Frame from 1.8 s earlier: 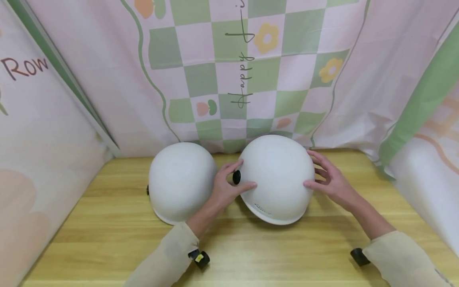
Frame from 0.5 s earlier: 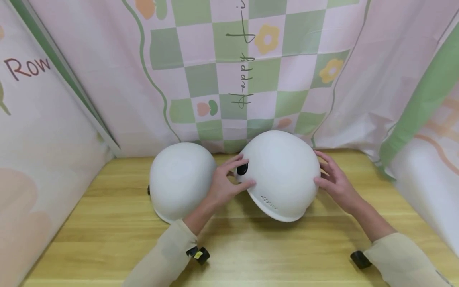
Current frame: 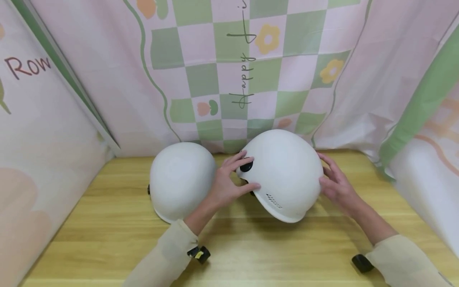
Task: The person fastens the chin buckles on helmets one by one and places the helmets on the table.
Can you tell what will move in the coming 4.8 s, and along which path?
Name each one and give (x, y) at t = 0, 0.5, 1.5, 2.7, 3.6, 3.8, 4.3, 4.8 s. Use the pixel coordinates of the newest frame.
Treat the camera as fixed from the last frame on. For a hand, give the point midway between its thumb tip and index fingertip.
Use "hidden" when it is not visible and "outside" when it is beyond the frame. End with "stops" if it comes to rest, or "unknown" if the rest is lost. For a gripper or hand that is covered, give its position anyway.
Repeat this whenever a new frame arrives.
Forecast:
white helmet with black lining and chin strap: (280, 175) (281, 173) (279, 170) (279, 167) (286, 163) (287, 163) (295, 160) (294, 160)
left hand: (265, 172) (263, 166) (261, 158) (262, 154) (257, 159) (257, 165) (258, 173) (252, 170)
right hand: (328, 165) (330, 166) (327, 164) (284, 164) (292, 160) (295, 158) (309, 148) (337, 142)

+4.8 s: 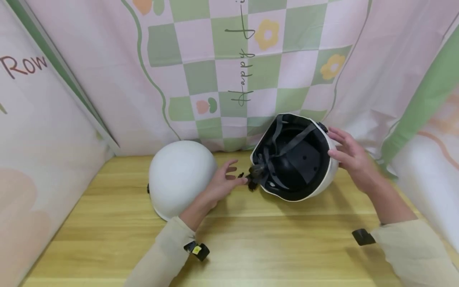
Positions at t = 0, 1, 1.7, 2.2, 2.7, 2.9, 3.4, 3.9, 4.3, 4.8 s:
white helmet with black lining and chin strap: (295, 158) (300, 164) (290, 171) stops
left hand: (252, 169) (251, 167) (246, 159) (252, 158) (253, 158) (254, 158) (256, 159) (255, 160) (253, 158) (247, 159)
right hand: (338, 139) (345, 145) (336, 155) (331, 151) (299, 152) (287, 155) (275, 163) (285, 153) (300, 148) (301, 151)

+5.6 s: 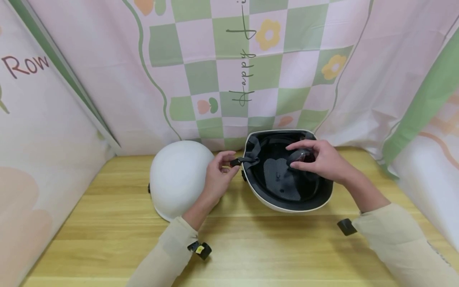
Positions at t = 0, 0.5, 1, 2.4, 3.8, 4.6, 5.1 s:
left hand: (247, 160) (248, 160) (249, 159) (265, 157) (272, 163) (274, 165) (276, 164)

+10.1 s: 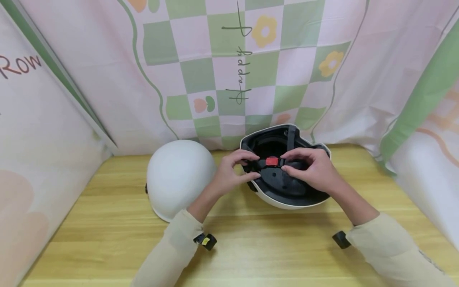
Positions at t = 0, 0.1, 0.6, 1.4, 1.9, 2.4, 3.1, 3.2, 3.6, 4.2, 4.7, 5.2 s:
left hand: (268, 166) (266, 165) (260, 164) (255, 162) (255, 166) (254, 171) (253, 168) (253, 166) (254, 160) (254, 159) (254, 164) (256, 167)
right hand: (292, 163) (292, 164) (296, 164) (326, 160) (333, 168) (339, 168) (338, 168) (338, 168) (335, 172) (335, 169) (342, 163) (344, 161)

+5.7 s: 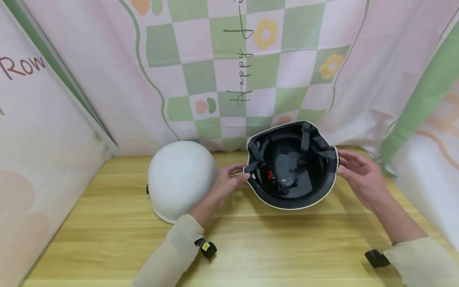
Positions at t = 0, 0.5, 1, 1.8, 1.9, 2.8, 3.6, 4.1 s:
left hand: (259, 171) (261, 172) (262, 175) (262, 179) (263, 180) (265, 183) (265, 185) (283, 161)
right hand: (347, 161) (343, 160) (343, 159) (339, 158) (340, 158) (331, 151) (315, 147) (314, 146)

